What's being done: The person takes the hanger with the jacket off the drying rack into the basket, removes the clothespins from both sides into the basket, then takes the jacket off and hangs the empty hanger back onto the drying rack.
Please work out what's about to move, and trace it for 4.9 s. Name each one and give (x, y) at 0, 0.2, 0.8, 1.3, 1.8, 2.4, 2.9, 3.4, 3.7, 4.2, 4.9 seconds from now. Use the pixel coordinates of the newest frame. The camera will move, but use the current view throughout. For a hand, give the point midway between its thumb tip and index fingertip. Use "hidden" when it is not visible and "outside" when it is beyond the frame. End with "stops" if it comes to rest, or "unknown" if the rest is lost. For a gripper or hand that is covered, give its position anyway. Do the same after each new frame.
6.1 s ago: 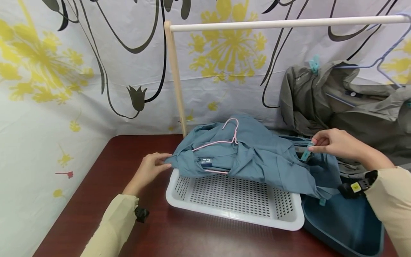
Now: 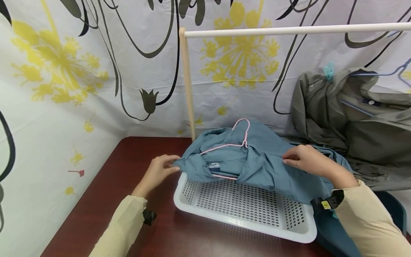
blue jacket: (265, 161) (265, 161) (264, 160) (268, 150) (274, 129) (278, 130) (273, 131) (276, 139) (276, 141) (277, 142) (271, 141)
pink wire hanger: (244, 146) (244, 146) (246, 143) (252, 120) (255, 93) (261, 90) (261, 91) (272, 102) (280, 106) (286, 115) (267, 108)
left hand: (184, 164) (184, 164) (185, 161) (186, 138) (188, 120) (190, 113) (190, 117) (191, 123) (187, 124) (186, 131) (188, 135)
right hand: (286, 161) (285, 164) (289, 161) (300, 139) (309, 108) (289, 83) (266, 88) (275, 99) (284, 102) (292, 113) (272, 105)

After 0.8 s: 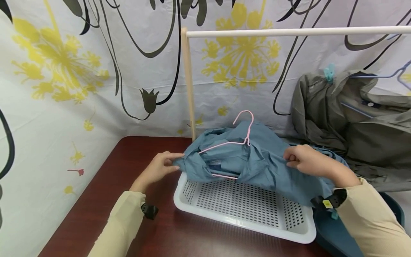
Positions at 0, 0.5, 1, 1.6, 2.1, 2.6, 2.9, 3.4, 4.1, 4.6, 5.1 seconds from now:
blue jacket: (265, 161) (268, 151) (275, 130) (279, 131) (274, 132) (276, 139) (276, 141) (277, 143) (272, 142) (266, 153) (265, 157)
pink wire hanger: (246, 143) (253, 120) (256, 94) (262, 90) (262, 92) (273, 103) (281, 107) (287, 116) (268, 109) (238, 105) (224, 83)
left hand: (185, 161) (187, 138) (189, 120) (192, 113) (191, 117) (192, 123) (188, 124) (187, 131) (189, 135) (198, 141) (200, 150)
right hand: (289, 162) (300, 140) (310, 109) (290, 84) (268, 89) (276, 100) (285, 103) (293, 114) (273, 106) (244, 102) (230, 80)

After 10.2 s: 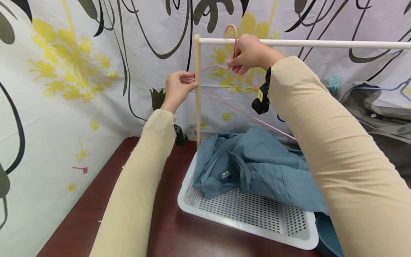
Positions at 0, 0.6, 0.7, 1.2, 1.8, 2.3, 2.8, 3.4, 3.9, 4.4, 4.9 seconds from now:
blue jacket: (262, 166) (262, 166) (262, 166) (262, 166) (262, 166) (262, 166) (262, 166) (262, 166) (262, 166) (273, 166) (273, 166)

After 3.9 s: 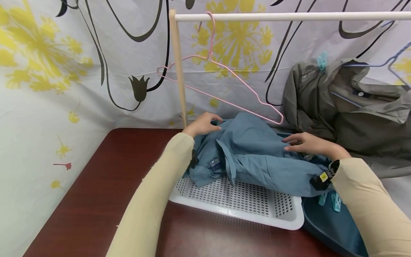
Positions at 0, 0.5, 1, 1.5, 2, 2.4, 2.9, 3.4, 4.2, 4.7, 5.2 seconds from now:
blue jacket: (257, 153) (261, 153) (261, 153) (261, 150) (253, 140) (244, 134) (232, 153) (232, 163) (234, 166) (236, 169) (237, 170)
left hand: (226, 124) (235, 127) (234, 134) (238, 123) (233, 107) (221, 106) (196, 129) (205, 179) (210, 185) (223, 145) (227, 127)
right hand: (288, 144) (286, 146) (287, 145) (291, 138) (290, 117) (270, 100) (246, 126) (235, 174) (243, 177) (267, 147) (289, 139)

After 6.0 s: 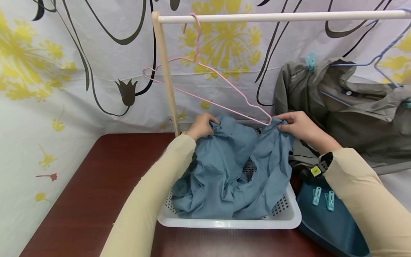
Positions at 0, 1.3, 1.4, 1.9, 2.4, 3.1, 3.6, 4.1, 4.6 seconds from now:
blue jacket: (232, 171) (220, 189) (220, 189) (221, 193) (218, 193) (217, 192) (220, 192) (224, 196) (224, 196)
left hand: (218, 128) (211, 207) (211, 207) (213, 154) (204, 141) (207, 200) (216, 201) (213, 176) (197, 140)
right hand: (278, 124) (226, 209) (226, 209) (215, 146) (217, 143) (225, 203) (225, 199) (244, 176) (279, 152)

